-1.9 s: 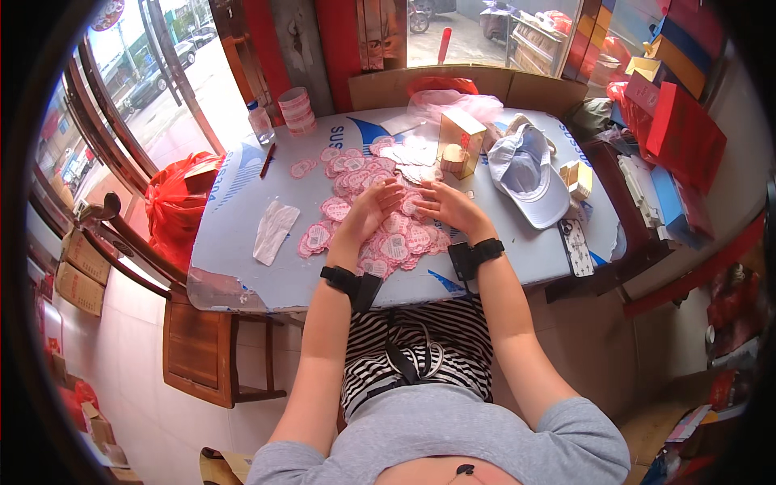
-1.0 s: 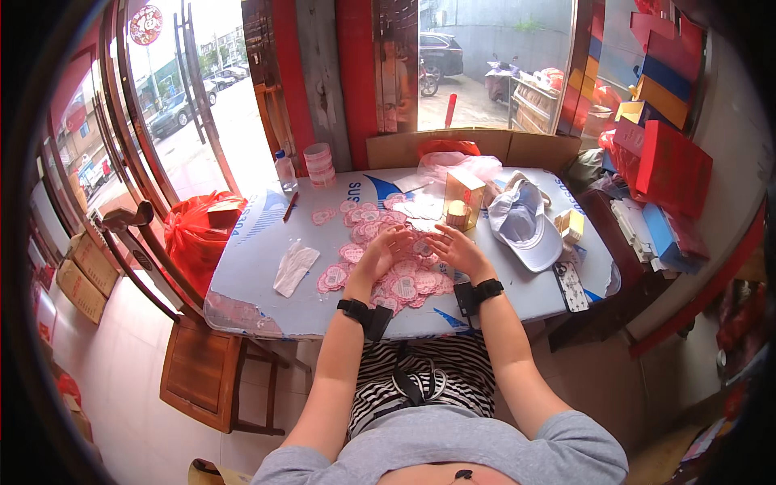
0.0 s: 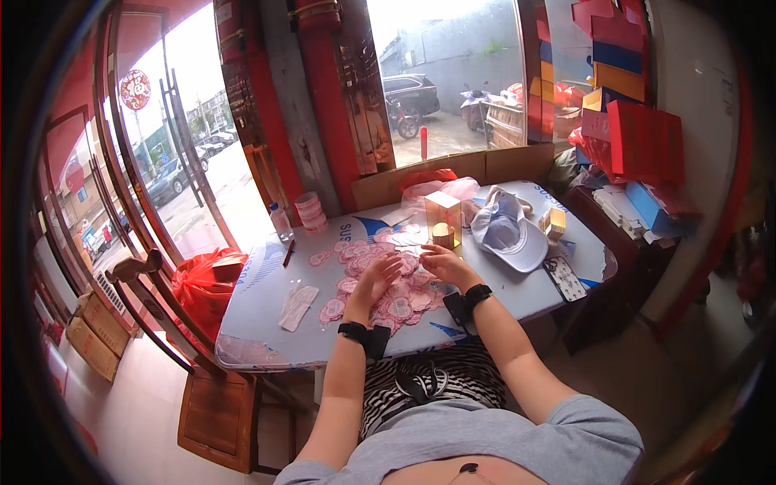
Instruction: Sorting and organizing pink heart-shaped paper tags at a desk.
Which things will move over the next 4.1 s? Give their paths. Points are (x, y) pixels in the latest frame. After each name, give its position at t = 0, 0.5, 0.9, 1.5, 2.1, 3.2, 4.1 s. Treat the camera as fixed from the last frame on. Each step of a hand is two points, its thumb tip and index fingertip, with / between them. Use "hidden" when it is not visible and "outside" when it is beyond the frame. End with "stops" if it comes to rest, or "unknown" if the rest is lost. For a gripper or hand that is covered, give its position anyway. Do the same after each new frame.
left hand: (384, 257)/(394, 253) (389, 254)/(392, 247) (394, 259)/(393, 251) (401, 258)/(401, 254) (401, 260)/(401, 259) (393, 251)/(398, 252) (398, 254)/(404, 252)
right hand: (426, 257)/(422, 246) (419, 260)/(416, 243) (415, 255)/(411, 251) (419, 247)/(415, 249) (427, 237)/(422, 238) (420, 241)/(414, 242) (416, 249)/(408, 244)

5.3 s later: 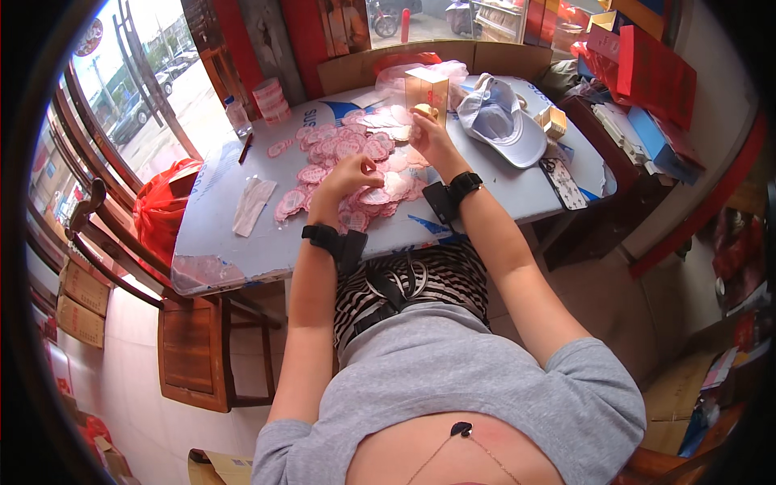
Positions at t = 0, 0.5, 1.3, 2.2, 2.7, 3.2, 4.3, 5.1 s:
stack of pink heart-shaped tags: (411, 126) (394, 123) (369, 149) (369, 146) (374, 138) (368, 142) (372, 148) hidden
left hand: (381, 185)/(372, 169) (363, 137)/(356, 134) (359, 131)/(364, 130) (363, 133)/(358, 132) (370, 129)/(369, 117) (377, 133)/(370, 118) (390, 152)/(384, 128) (465, 288)/(445, 116)
right hand: (416, 115)/(411, 109) (408, 118)/(403, 113) (380, 144)/(375, 135) (380, 142)/(373, 133) (388, 133)/(379, 127) (381, 140)/(373, 136) (383, 138)/(376, 130) (388, 133)/(394, 121)

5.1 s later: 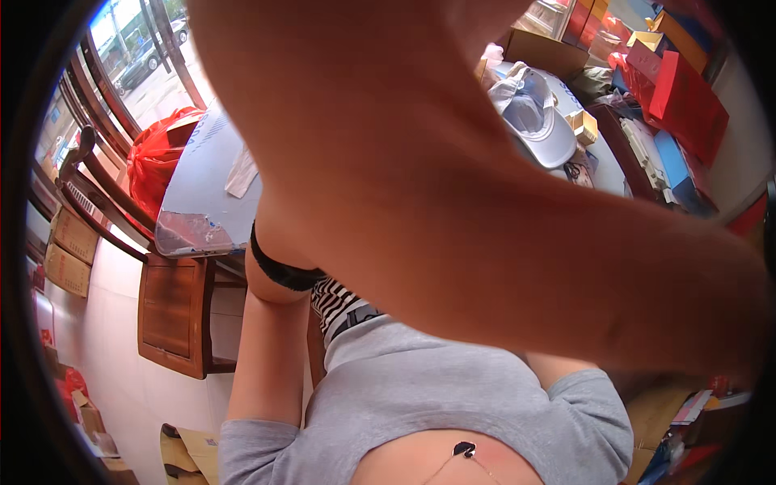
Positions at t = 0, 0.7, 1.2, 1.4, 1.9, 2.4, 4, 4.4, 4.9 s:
stack of pink heart-shaped tags: hidden hidden (409, 111) (409, 111) (407, 109) (405, 105) (394, 110) (371, 101) (359, 99)
left hand: (524, 332)/(656, 132) (421, 243)/(414, 144) (441, 228)/(445, 155) (407, 175)/(396, 112) (309, 265)/(261, 84) outside (388, 92)/(402, 96) (358, 86)/(383, 87) (345, 87)/(371, 82)
right hand: (412, 104)/(419, 92) (412, 105)/(417, 94) (408, 107)/(416, 97) (408, 106)/(416, 97) (406, 107)/(415, 98) (404, 108)/(410, 99) (391, 127)/(397, 91) (403, 135)/(411, 114) (373, 151)/(372, 126)

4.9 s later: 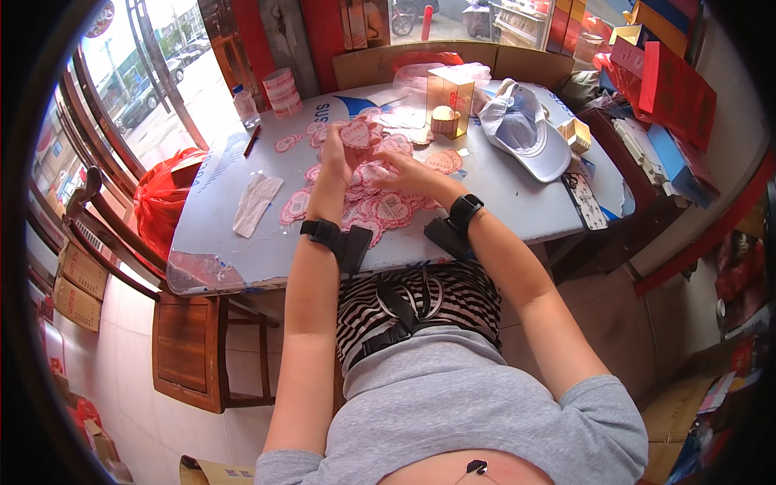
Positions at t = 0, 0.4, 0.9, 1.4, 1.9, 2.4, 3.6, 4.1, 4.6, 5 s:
stack of pink heart-shaped tags: (355, 135) (357, 135) (361, 135) (383, 136) (352, 136) (359, 141) (368, 148) (380, 150) (380, 149) (390, 152)
left hand: (341, 124)/(365, 116) (344, 123)/(369, 117) (345, 121)/(368, 118) (387, 129)/(397, 122) (348, 124)/(351, 113) (357, 125)/(365, 118) (369, 132)/(379, 128) (378, 126)/(389, 144) (375, 122)/(391, 129) (377, 122)/(405, 137)
right hand: (374, 184)/(370, 160) (378, 180)/(371, 157) (412, 132)/(412, 125) (395, 145)/(396, 144) (393, 187)/(395, 170) (393, 173)/(400, 157) (399, 158)/(394, 134) (401, 140)/(391, 132) (404, 132)/(389, 131) (398, 139)/(390, 137)

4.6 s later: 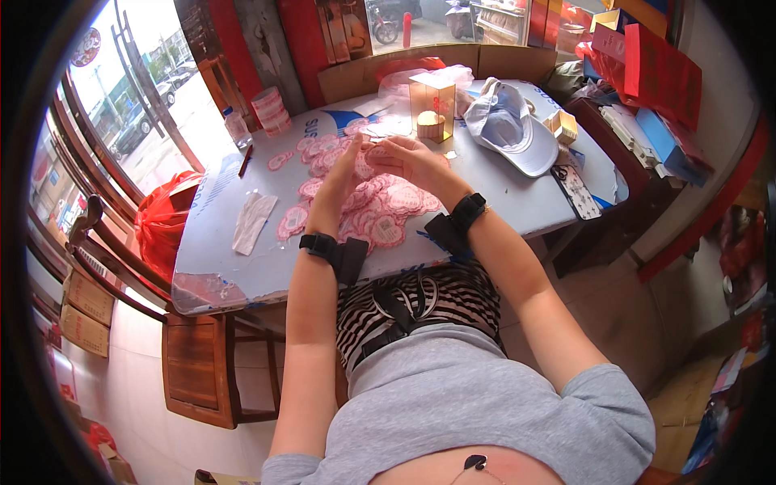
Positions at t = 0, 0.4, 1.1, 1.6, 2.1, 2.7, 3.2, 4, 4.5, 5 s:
stack of pink heart-shaped tags: (367, 159) (377, 162) (375, 159) (368, 162) (374, 166) (400, 128) (433, 122) (429, 124) (386, 145) (395, 138)
small bunch of pink heart tags: hidden hidden hidden hidden hidden (406, 198) (404, 196) (385, 157) (365, 146) (369, 138)
left hand: (361, 133)/(377, 139) (362, 133)/(391, 145) (366, 142)/(382, 141) (362, 143)/(378, 141) (369, 148)/(384, 146) (366, 134)/(380, 131) (407, 213)/(412, 181) (375, 144)/(379, 146) (361, 142)/(362, 139) (372, 146)/(365, 135)
right hand: (389, 141)/(374, 141) (383, 148)/(376, 147) (385, 155)/(384, 138) (372, 187)/(366, 142) (372, 189)/(373, 147) (388, 143)/(401, 117) (418, 116)/(429, 112) (415, 117)/(424, 114) (376, 165)/(386, 131) (383, 151)/(409, 129)

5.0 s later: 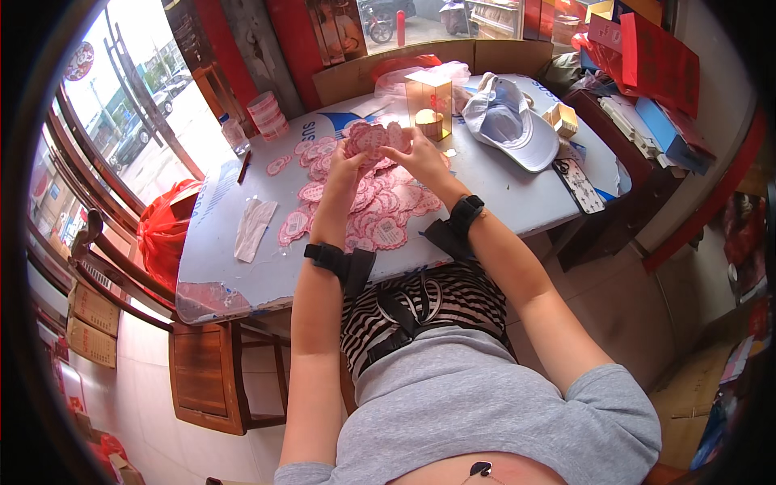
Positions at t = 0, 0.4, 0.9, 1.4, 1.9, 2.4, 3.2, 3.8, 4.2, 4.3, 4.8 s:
stack of pink heart-shaped tags: (393, 138) (380, 150) (386, 144) (374, 137) (386, 143) (378, 141) (376, 141) (369, 138) (382, 143) (372, 138) (393, 145)
left hand: (369, 148)/(363, 137) (381, 157)/(375, 152) (379, 150)/(385, 148) (360, 141)/(364, 143) (380, 144)/(384, 147) (372, 140)/(382, 143) (367, 135)/(383, 137) (365, 138)/(373, 137) (380, 144)/(384, 145) (367, 140)/(370, 144) (385, 148)/(377, 127)
right hand: (381, 152)/(406, 128) (376, 154)/(393, 138) (386, 137)/(387, 142) (384, 144)/(393, 122) (377, 161)/(387, 120) (377, 158)/(386, 120) (377, 161)/(383, 120) (392, 136)/(387, 137) (394, 132)/(386, 137) (399, 128)/(391, 133) (402, 126)/(393, 137)

